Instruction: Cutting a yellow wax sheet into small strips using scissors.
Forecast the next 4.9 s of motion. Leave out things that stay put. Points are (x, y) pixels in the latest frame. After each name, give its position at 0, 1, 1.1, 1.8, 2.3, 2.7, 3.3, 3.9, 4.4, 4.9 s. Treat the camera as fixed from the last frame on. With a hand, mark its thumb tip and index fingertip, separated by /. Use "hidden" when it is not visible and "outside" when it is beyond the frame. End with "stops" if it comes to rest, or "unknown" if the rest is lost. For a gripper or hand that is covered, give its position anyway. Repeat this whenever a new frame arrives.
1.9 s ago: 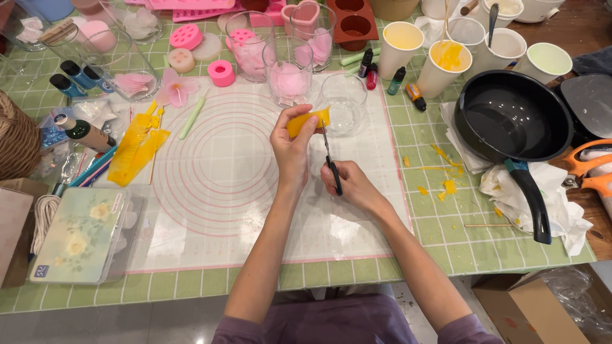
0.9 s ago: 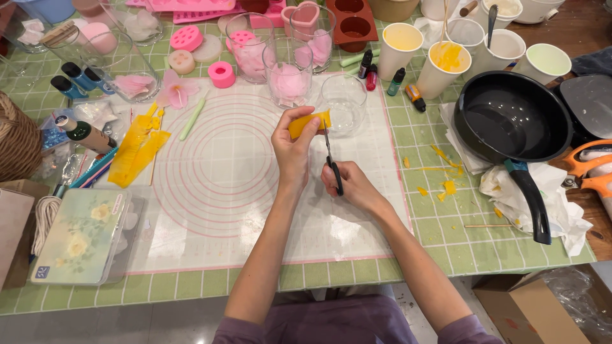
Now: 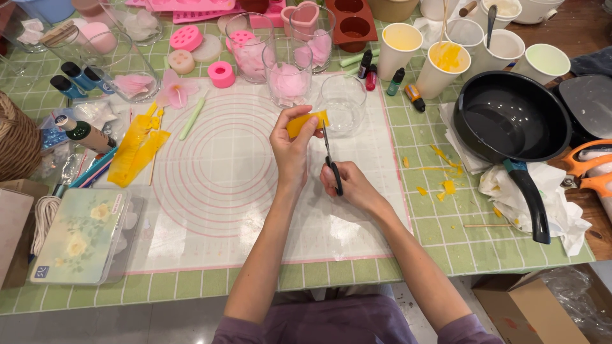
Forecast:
yellow wax strip: (307, 121) (312, 118) (312, 119) (302, 115) (310, 122) (376, 168) (382, 155) (436, 154) (468, 162) (477, 164)
black-handled scissors: (328, 158) (331, 157) (331, 157) (329, 158) (362, 142) (409, 160) (425, 148) (481, 164) (508, 172) (520, 175)
left hand: (313, 119)/(311, 110) (313, 120)/(307, 107) (313, 119)/(307, 107) (304, 117)/(297, 108) (308, 118)/(301, 103) (381, 171)/(388, 142) (378, 153)/(393, 140) (452, 148)/(449, 144) (479, 154)/(480, 155) (492, 153)/(489, 156)
right hand: (322, 168)/(329, 184) (325, 166)/(330, 184) (324, 166)/(329, 184) (316, 177)/(338, 182) (342, 159)/(368, 160) (395, 177)/(388, 174) (406, 165)/(419, 162) (455, 181)/(504, 176) (489, 196)/(543, 190) (494, 199)/(553, 195)

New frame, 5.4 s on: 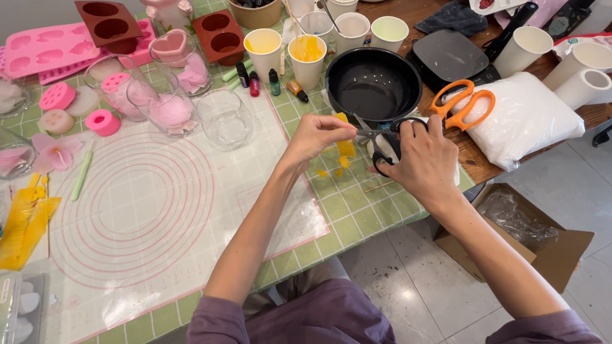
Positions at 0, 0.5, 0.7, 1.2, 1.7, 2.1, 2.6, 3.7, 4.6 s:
yellow wax strip: (344, 136) (344, 137) (342, 132) (356, 130) (368, 132) (397, 127) (364, 144) (152, 140) (194, 157)
black-handled scissors: (377, 137) (375, 136) (378, 132) (387, 111) (403, 114) (438, 105) (389, 120) (215, 195) (232, 182)
left hand: (352, 132)/(353, 130) (352, 133)/(354, 134) (349, 123)/(351, 127) (364, 119)/(368, 120) (345, 101)/(347, 97) (323, 156)/(323, 143) (339, 126)/(351, 119) (138, 153)/(144, 147) (185, 160)/(189, 159)
right hand: (376, 168)/(408, 143) (373, 169)/(405, 140) (371, 167)/(409, 136) (369, 132)/(366, 126) (382, 130)/(379, 129) (412, 124)/(410, 124) (373, 142)/(372, 141) (217, 217)/(221, 218) (222, 190)/(233, 194)

